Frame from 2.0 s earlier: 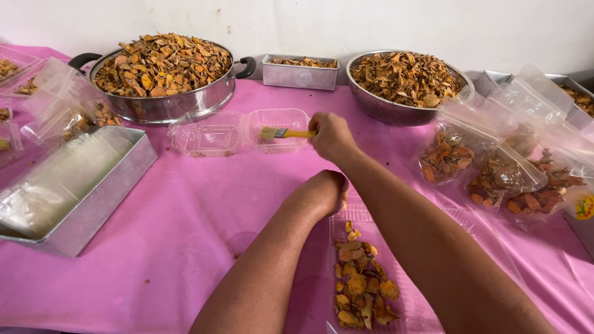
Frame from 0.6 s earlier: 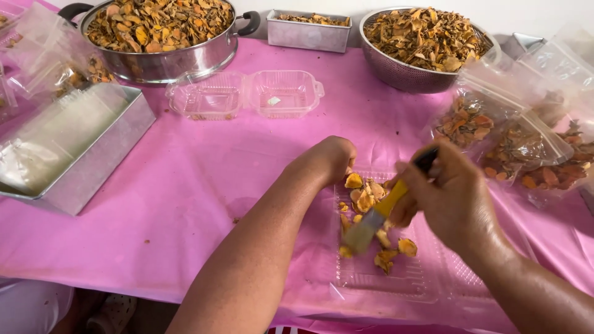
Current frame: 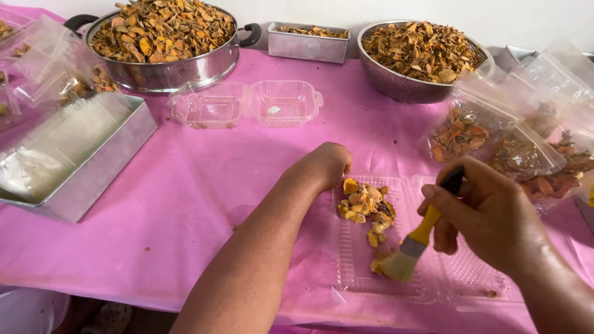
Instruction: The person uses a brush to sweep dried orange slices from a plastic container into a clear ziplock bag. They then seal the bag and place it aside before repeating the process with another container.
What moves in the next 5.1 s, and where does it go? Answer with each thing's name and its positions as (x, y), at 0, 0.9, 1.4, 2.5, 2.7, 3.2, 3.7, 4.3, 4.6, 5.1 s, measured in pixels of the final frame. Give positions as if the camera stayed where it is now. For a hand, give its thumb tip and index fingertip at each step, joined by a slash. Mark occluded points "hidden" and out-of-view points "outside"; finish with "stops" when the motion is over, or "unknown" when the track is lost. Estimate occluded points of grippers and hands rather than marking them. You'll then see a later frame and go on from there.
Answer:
yellow-handled brush: (425, 225) (498, 148) (518, 148) (512, 163) (473, 172) (509, 163) (497, 164) (544, 138) (563, 139) (533, 145)
large clear ribbed clamshell container: (420, 241) (420, 241) (420, 241) (420, 241) (420, 241) (420, 241) (420, 241) (420, 241) (426, 237) (399, 221)
small pile of dried orange slices: (369, 212) (378, 212) (378, 212) (378, 212) (378, 212) (378, 212) (378, 212) (378, 212) (378, 212) (356, 204)
round tan dried slice: hidden hidden (376, 196) (387, 180) (402, 183) (407, 157) (416, 164) (461, 229) stops
left hand: (331, 178)/(338, 185) (322, 171)/(351, 167) (349, 190)/(377, 188) (383, 177)/(378, 178) (390, 179)/(392, 183) (393, 159)/(397, 151) (404, 161)/(409, 155) (486, 228)/(457, 211) (477, 315)/(462, 291) (411, 259)/(428, 267)
right hand: (426, 194)/(437, 201) (552, 119)/(521, 142) (571, 127)/(555, 131) (544, 143)/(540, 149) (503, 174)/(499, 165) (534, 142)/(530, 152) (528, 134)/(530, 141) (574, 111)/(575, 125) (590, 109)/(590, 128) (557, 115)/(557, 132)

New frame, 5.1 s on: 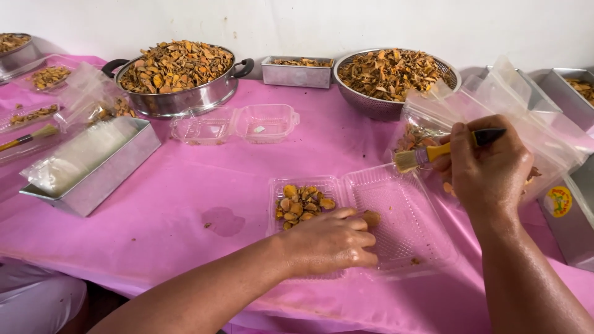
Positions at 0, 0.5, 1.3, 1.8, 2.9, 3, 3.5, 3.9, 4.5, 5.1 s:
yellow-handled brush: (444, 149) (449, 149) (438, 155) (428, 159) (386, 174) (398, 162) (442, 138) (446, 139) (426, 150) (425, 143)
large clear ribbed clamshell container: (357, 225) (368, 233) stops
small pile of dried orange slices: (302, 204) (327, 192) stops
narrow dried orange slice: hidden hidden hidden hidden (345, 170) (347, 169) (363, 179) (407, 225) stops
small bright orange dried slice: hidden hidden hidden hidden hidden hidden hidden hidden (357, 197) (358, 165)
left hand: (352, 255)/(367, 264) (357, 263)/(364, 267) (323, 203)/(322, 206) (335, 212)/(338, 209) (343, 166)/(345, 166) (346, 167)/(348, 169) (362, 179)/(363, 179) (381, 193)/(392, 195) (340, 223)/(348, 205) (353, 162)/(357, 162)
right hand: (458, 122)/(460, 137) (460, 122)/(464, 137) (443, 133)/(449, 142) (434, 140)/(438, 145) (394, 164)/(396, 167) (410, 149)/(414, 149) (454, 128)/(467, 136) (457, 126)/(469, 134) (437, 140)/(445, 141) (448, 131)/(449, 133)

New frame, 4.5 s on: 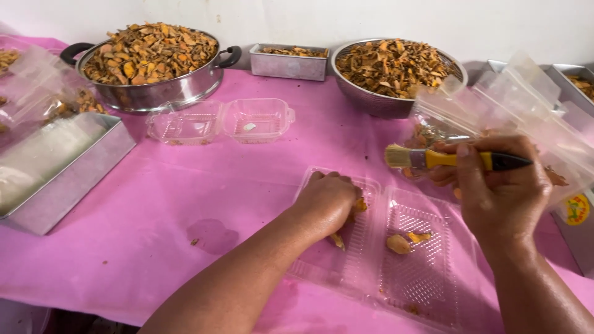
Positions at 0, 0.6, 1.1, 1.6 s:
yellow-handled brush: (450, 160) (450, 151) (447, 152) (496, 148)
small bright orange dried slice: (360, 204) (363, 171) (374, 172) (377, 177)
left hand: (341, 234)/(350, 213) (359, 168)/(362, 168) (367, 175)/(373, 165) (376, 184)/(378, 176)
right hand: (463, 148)/(473, 150) (479, 139)/(478, 141) (474, 137)/(475, 141) (539, 121)/(534, 135)

